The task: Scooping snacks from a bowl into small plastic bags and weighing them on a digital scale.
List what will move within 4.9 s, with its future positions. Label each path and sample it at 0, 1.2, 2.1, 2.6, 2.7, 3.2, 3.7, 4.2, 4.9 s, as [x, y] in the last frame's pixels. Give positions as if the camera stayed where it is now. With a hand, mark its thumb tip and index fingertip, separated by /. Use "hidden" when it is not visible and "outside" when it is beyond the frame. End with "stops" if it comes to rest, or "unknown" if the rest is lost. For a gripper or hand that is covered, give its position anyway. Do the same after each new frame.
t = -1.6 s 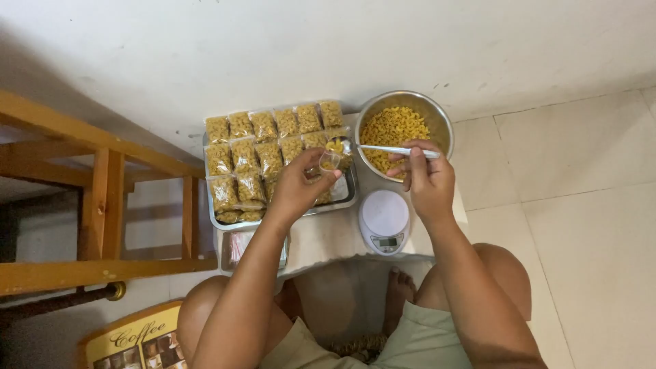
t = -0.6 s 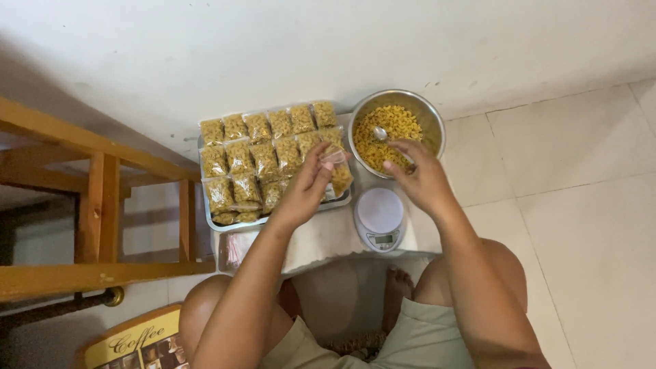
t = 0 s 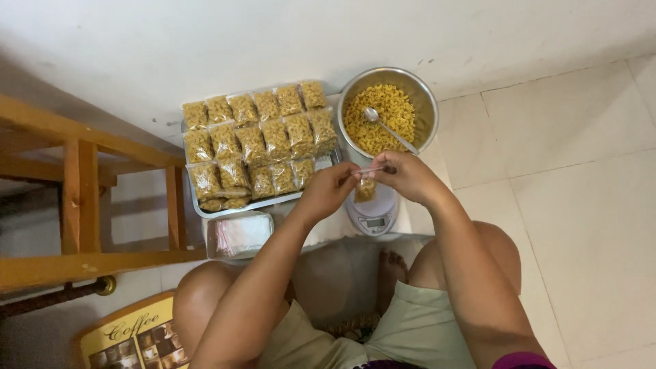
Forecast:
small clear zip bag: [365, 184] [370, 191] [370, 191] [370, 191] [370, 191] [372, 194] [344, 174] [342, 165] [343, 165]
left hand: [357, 174]/[364, 173] [331, 165]/[329, 149] [331, 165]/[327, 150] [354, 181]/[351, 160] [357, 184]/[357, 160] [355, 187]/[361, 171] [338, 176]/[347, 151] [349, 171]/[347, 156] [341, 164]/[340, 157]
right hand: [371, 177]/[369, 170] [394, 153]/[394, 158] [395, 150]/[395, 154] [391, 149]/[389, 152] [390, 148]/[389, 152] [379, 151]/[378, 152] [347, 174]/[345, 161] [346, 167]/[349, 154] [349, 162]/[348, 154]

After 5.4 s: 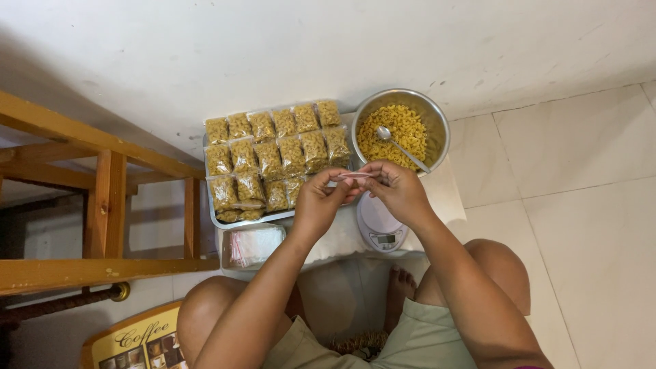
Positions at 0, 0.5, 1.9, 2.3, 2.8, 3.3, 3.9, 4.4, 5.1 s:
left hand: [349, 181]/[353, 173] [345, 174]/[351, 171] [346, 173]/[357, 171] [347, 174]/[359, 173] [352, 177]/[360, 175] [346, 175]/[352, 170] [355, 177]/[358, 174] [349, 177]/[345, 162] [365, 188]/[349, 190]

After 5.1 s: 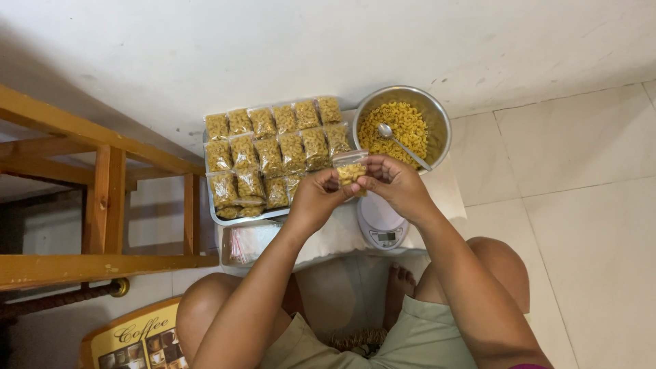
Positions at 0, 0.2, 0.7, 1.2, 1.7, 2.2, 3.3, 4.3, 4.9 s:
small clear zip bag: [351, 171] [351, 172] [350, 175] [349, 171] [353, 180] [353, 189] [340, 182] [337, 179] [335, 180]
left hand: [365, 186]/[350, 188] [357, 178]/[352, 182] [349, 174]/[348, 175] [360, 187]/[346, 180] [358, 183]/[352, 176] [348, 177]/[350, 165] [331, 166]/[335, 168] [217, 137]/[226, 136] [220, 138]/[232, 138]
right hand: [357, 180]/[359, 161] [358, 182]/[360, 159] [356, 189]/[358, 162] [355, 180]/[355, 174] [357, 178]/[358, 177] [362, 173]/[363, 159] [347, 190]/[344, 164] [342, 182]/[334, 166] [351, 180]/[343, 180]

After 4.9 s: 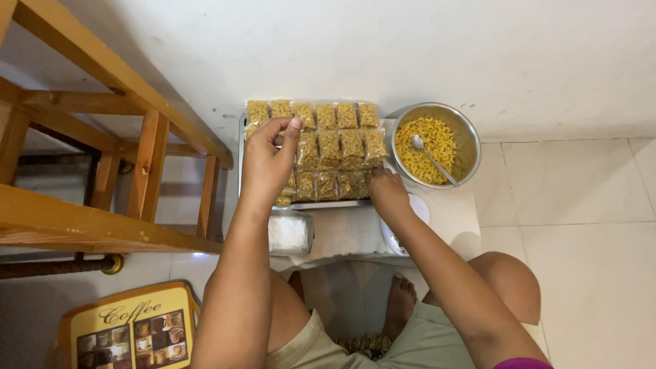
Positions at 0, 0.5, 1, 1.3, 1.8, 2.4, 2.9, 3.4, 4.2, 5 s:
small clear zip bag: hidden hidden hidden hidden hidden hidden [274, 232] [353, 160] [377, 163] [373, 159]
left hand: [295, 121]/[302, 124] [295, 121]/[303, 123] [285, 59]/[311, 66] [269, 32]/[303, 39] [247, 116]/[266, 116] [254, 127]/[268, 129] [258, 129]/[274, 133] [353, 156]/[346, 152] [366, 168]/[370, 163] [361, 168]/[367, 170]
right hand: [379, 186]/[370, 184] [374, 190]/[362, 179] [292, 282]/[282, 303] [281, 320]/[259, 341] [309, 248]/[303, 236] [283, 250]/[281, 234] [280, 236]/[285, 238] [356, 166]/[357, 162] [383, 178]/[384, 165] [389, 176]/[388, 174]

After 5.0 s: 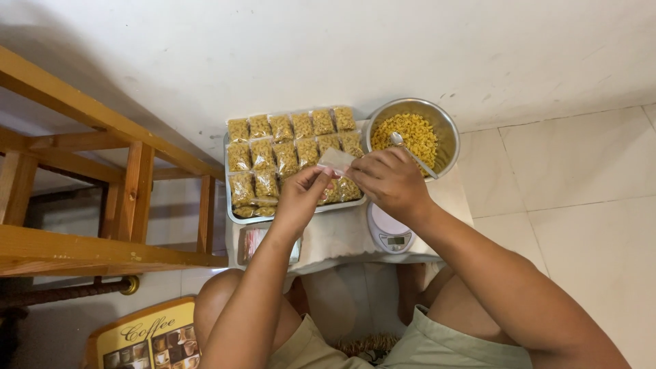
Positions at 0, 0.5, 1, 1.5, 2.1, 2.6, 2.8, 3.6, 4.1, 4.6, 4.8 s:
metal spoon: [415, 157] [415, 157] [415, 157] [415, 157] [415, 157] [415, 157] [415, 157] [413, 154] [423, 131] [419, 142] [425, 135]
small clear zip bag: [336, 162] [339, 180] [346, 185] [348, 187] [346, 189] [350, 181] [349, 187] [335, 177] stops
left hand: [326, 172]/[334, 173] [343, 180]/[344, 184] [346, 195]/[339, 201] [355, 202]/[348, 168] [351, 205]/[352, 173] [354, 206]/[343, 161] [356, 200]/[353, 167] [349, 185]/[336, 161] stops
right hand: [352, 176]/[350, 175] [339, 196]/[342, 182] [354, 192]/[351, 180] [358, 188]/[349, 187] [351, 202]/[347, 200] [363, 191]/[358, 183] [358, 203]/[349, 190] [426, 159]/[428, 147] [437, 139]/[438, 138] [435, 152]/[429, 148] [437, 144]/[434, 140]

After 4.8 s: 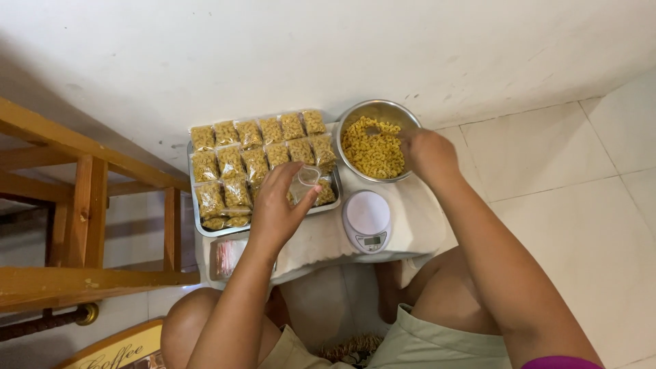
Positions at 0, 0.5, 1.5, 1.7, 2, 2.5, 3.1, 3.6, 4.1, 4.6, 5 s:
metal spoon: [393, 134] [402, 150] [406, 132] [397, 136] [402, 136] [403, 137] [382, 122] [353, 145] [402, 127] [401, 135] [401, 134]
right hand: [404, 143]/[401, 139] [414, 151]/[412, 152] [428, 122]/[420, 127] [417, 130]/[409, 134] [426, 131]/[418, 135] [428, 135]/[421, 138] [419, 117]/[406, 117] [387, 136]/[374, 139] [428, 118]/[416, 121] [426, 132]/[415, 133] [431, 131]/[420, 131]

